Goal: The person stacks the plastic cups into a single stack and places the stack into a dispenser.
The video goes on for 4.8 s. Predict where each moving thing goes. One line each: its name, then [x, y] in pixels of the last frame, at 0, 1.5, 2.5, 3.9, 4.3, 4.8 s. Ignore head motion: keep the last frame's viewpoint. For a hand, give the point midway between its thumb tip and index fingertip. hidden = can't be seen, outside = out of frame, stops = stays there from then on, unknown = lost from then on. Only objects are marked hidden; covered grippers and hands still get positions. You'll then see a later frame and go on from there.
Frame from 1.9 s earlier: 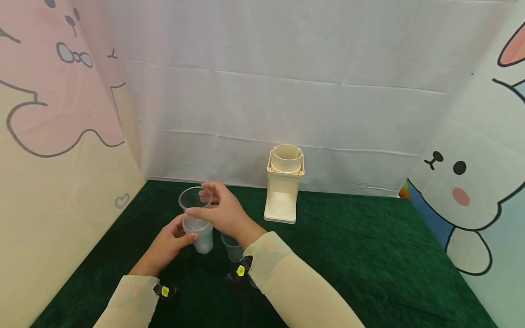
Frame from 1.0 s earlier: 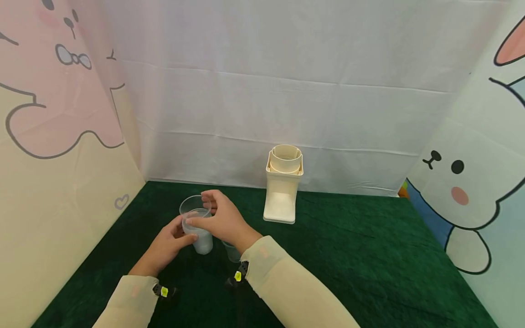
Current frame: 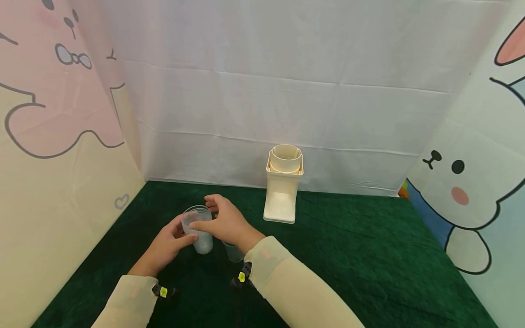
right hand: [196, 210] [231, 206] [257, 224] [259, 252] [257, 258] [255, 260]

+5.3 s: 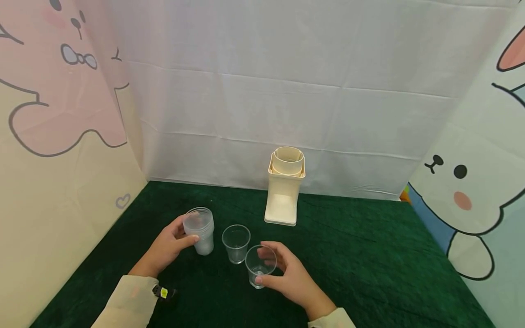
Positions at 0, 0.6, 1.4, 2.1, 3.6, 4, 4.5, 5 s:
clear plastic cup: [261, 266] [268, 253] [260, 252] [252, 237] [223, 214] [213, 212] [205, 206] [204, 202]
right hand: [257, 258] [266, 243] [257, 242] [248, 226] [217, 203] [208, 200] [200, 197] [199, 192]

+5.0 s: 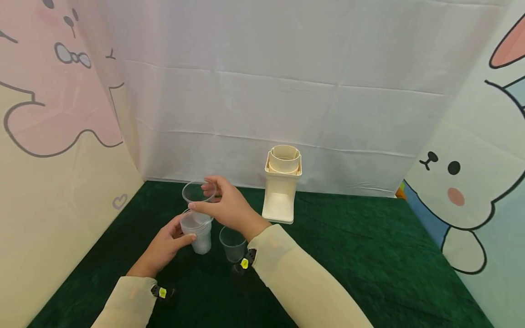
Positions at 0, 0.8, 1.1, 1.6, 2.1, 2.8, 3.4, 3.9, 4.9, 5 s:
clear plastic cup: [200, 200] [194, 203] [196, 203] [197, 207] [197, 211] [196, 218] [196, 223] hidden hidden hidden
right hand: [195, 190] [189, 193] [192, 194] [194, 197] [192, 204] [193, 211] [198, 209] [202, 211] [220, 211] [221, 212]

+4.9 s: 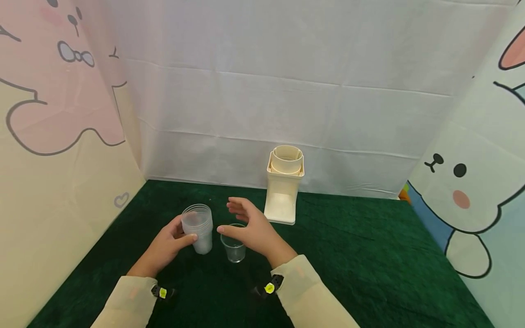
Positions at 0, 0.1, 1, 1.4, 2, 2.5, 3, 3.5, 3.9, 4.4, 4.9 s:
clear plastic cup: [235, 244] [235, 244] [235, 244] [235, 244] [235, 244] [235, 243] [234, 244] [234, 243] [235, 240] [236, 234] [236, 223]
right hand: [222, 211] [222, 212] [228, 219] [232, 220] [232, 230] [232, 234] [232, 235] [231, 234] [233, 230] [233, 225] [235, 214]

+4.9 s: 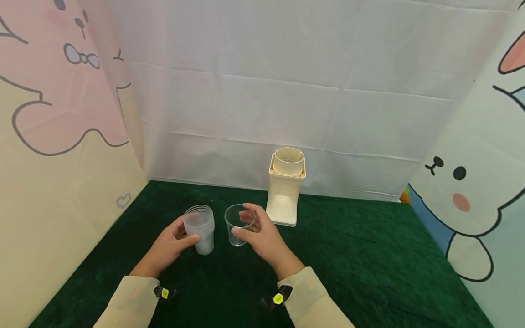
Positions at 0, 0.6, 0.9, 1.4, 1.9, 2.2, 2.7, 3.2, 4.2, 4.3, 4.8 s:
clear plastic cup: [239, 224] [233, 214] [229, 210] [221, 203] [204, 199] [200, 199] [196, 201] [197, 205] [201, 221] [201, 222] hidden
right hand: [237, 215] [230, 206] [225, 201] [218, 195] [201, 191] [196, 191] [191, 193] [193, 195] [199, 207] [200, 208] [203, 211]

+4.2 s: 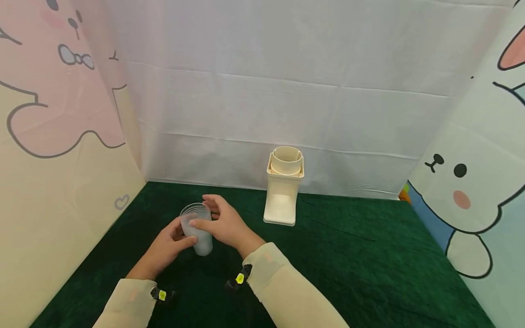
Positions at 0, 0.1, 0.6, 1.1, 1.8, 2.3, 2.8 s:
stack of clear plastic cups: [199, 232] [200, 232] [199, 232] [199, 230] [200, 230] [200, 230] [216, 223]
left hand: [194, 226] [194, 226] [193, 226] [187, 224] [187, 216] [188, 217] [205, 209]
right hand: [196, 207] [197, 208] [200, 211] [201, 215] [201, 215] [201, 216] [218, 207]

